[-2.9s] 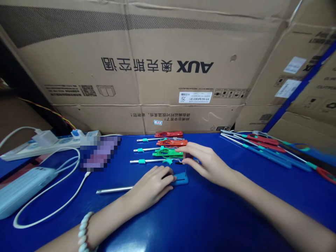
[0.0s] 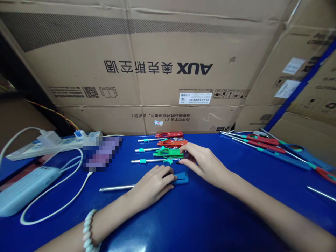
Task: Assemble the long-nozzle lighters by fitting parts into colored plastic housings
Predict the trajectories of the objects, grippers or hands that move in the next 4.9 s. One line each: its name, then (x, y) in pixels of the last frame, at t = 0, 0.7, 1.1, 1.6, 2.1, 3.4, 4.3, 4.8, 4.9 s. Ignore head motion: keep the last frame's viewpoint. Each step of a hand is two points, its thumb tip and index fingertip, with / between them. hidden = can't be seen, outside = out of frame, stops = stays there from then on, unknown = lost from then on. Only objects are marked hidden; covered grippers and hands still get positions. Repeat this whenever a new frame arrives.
blue long-nozzle lighter: (178, 178) (178, 178) (179, 179) (179, 178) (179, 183) (240, 154) (245, 157) stops
small red screwdriver: (186, 158) (187, 158) (194, 147) hidden hidden (202, 152) hidden hidden hidden
metal nozzle tube with wires: (150, 161) (150, 161) (150, 161) (150, 161) (150, 161) (150, 161) (150, 161) (138, 161) (138, 161)
left hand: (173, 184)/(177, 181) (174, 184)/(177, 181) (173, 184)/(177, 181) (172, 185)/(178, 181) (171, 184)/(186, 181) (171, 186)/(181, 186) (157, 161)/(163, 156) (167, 166)/(171, 158) (167, 168)/(172, 159)
right hand: (180, 160)/(178, 155) (185, 158)/(181, 159) (190, 150)/(189, 148) (210, 144)/(211, 143) (188, 162)/(192, 158) (241, 154)/(245, 156) (189, 154)/(184, 152) (185, 153)/(185, 156) (186, 152)/(185, 155)

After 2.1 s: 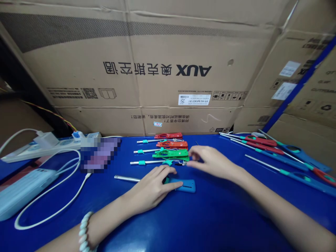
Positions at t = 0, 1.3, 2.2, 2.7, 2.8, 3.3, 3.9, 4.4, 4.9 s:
blue long-nozzle lighter: (178, 185) (238, 155) (244, 158) stops
green housing cover half: (173, 153) (173, 153) (175, 152) (174, 153) (174, 153) (175, 149) (172, 154) (177, 148) (178, 147)
green housing base half: (173, 157) (173, 157) (173, 157) (175, 158) (175, 158) (176, 158) (179, 174) stops
metal nozzle tube with wires: (149, 162) (149, 162) (149, 162) (137, 162) (137, 162) (143, 163) (141, 177) (154, 182) (154, 182)
teal plastic trigger: (168, 162) (168, 162) (168, 162) (168, 162) (168, 162) (170, 166) (173, 186) stops
left hand: (170, 186)/(185, 183) (170, 188)/(180, 187) (156, 163)/(162, 158) (166, 168)/(170, 159) (166, 169)/(171, 160) (169, 175)/(175, 164) (170, 186)/(177, 182) (161, 165)/(158, 170) (159, 163)/(163, 157)
right hand: (187, 163)/(191, 159) (239, 156)/(244, 157) (188, 156)/(183, 153) (184, 155)/(184, 158) (185, 153)/(185, 156) (188, 151)/(187, 154) (186, 156)/(187, 160) (192, 150)/(192, 154) (193, 150)/(192, 153)

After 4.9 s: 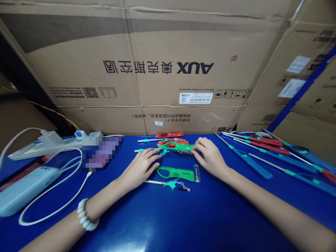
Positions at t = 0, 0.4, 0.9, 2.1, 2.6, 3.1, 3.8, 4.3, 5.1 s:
green housing cover half: (178, 147) (175, 154) (174, 162) (178, 160) stops
metal nozzle tube with wires: (153, 182) (141, 179) hidden (136, 183) stops
clear gas tank: (197, 173) (197, 173) (197, 173) (204, 178) (205, 178) (205, 178) (187, 165) (186, 161) (192, 162)
left hand: (159, 162)/(163, 157) (178, 203)/(189, 180) unknown
right hand: (193, 150)/(193, 153) (190, 155)/(190, 159) (192, 161)/(190, 163) (208, 181)/(207, 178) (209, 181)/(208, 179) (209, 182)/(209, 179) (188, 171)/(190, 169) (186, 169)/(183, 164) (180, 172)/(185, 170)

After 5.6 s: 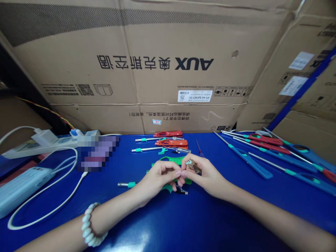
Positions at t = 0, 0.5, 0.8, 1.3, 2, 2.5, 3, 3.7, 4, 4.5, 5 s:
metal nozzle tube with wires: (131, 185) (131, 185) (131, 185) (131, 185) (131, 185) (131, 185) (125, 187) (116, 196) (121, 196) (147, 192) (159, 189)
clear gas tank: (191, 164) (186, 158) (184, 162) (181, 166) (179, 168) (189, 158) (186, 169) (187, 168) (185, 171) (185, 171) (187, 169)
left hand: (187, 171)/(185, 180) (182, 164)/(179, 173) (181, 165)/(179, 174) (181, 167)/(176, 177) (179, 168)/(174, 176) (173, 170)/(172, 174) (170, 183)/(171, 185) (171, 190)/(169, 192) (174, 189)/(172, 193) (174, 184)/(175, 190) (178, 178)/(180, 185)
right hand: (178, 175)/(183, 171) (185, 160)/(185, 165) (184, 165)/(180, 167) (184, 168)/(179, 168) (181, 169)/(179, 169) (184, 168)/(188, 164) (186, 177)/(189, 175) (187, 174)/(186, 170) (184, 177)/(183, 172) (184, 178)/(183, 173) (187, 173)/(189, 175)

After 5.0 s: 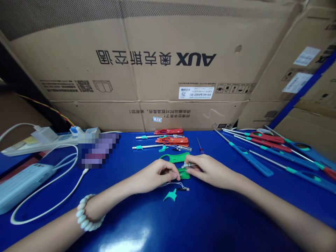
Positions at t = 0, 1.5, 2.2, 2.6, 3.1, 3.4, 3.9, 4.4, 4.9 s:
metal nozzle tube with wires: (160, 185) (155, 184) (156, 184) (155, 184) (155, 184) (155, 184) (124, 191) (125, 191) (152, 187)
clear gas tank: (188, 166) (185, 176) (186, 176) (185, 176) (186, 176) (186, 177) (184, 177) stops
left hand: (179, 175)/(180, 182) (178, 179)/(176, 187) (178, 180)/(176, 187) (179, 179)/(178, 186) (180, 180)/(178, 187) (180, 180)/(177, 187) (177, 176)/(176, 185) (171, 176)/(173, 185) (175, 179)/(177, 183)
right hand: (187, 171)/(190, 173) (185, 181)/(186, 183) (185, 180)/(186, 183) (185, 180)/(186, 182) (184, 180)/(185, 183) (184, 181)/(186, 184) (183, 182)/(186, 184) stops

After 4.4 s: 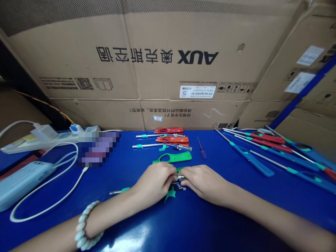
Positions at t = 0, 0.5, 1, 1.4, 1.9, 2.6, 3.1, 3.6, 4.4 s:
metal nozzle tube with wires: (125, 190) (153, 185) (152, 187) (151, 193) (147, 178) (146, 176) (147, 177) stops
clear gas tank: (182, 178) (182, 178) (185, 177) (187, 181) (188, 170) (180, 173) (177, 175) (179, 176) (179, 177)
left hand: (171, 175)/(174, 184) (175, 178)/(177, 182) (152, 186)/(153, 187) (150, 193)/(151, 196) (147, 176)/(150, 180) (143, 173)/(146, 179) (144, 174)/(145, 181) (147, 177)/(148, 184) (145, 177)/(146, 183)
right hand: (181, 181)/(185, 184) (182, 183)/(187, 185) (185, 180)/(186, 180) (189, 183)/(190, 185) (186, 173)/(186, 171) (180, 175)/(177, 174) (180, 177)/(177, 175) (181, 178)/(179, 178) (181, 178)/(182, 179)

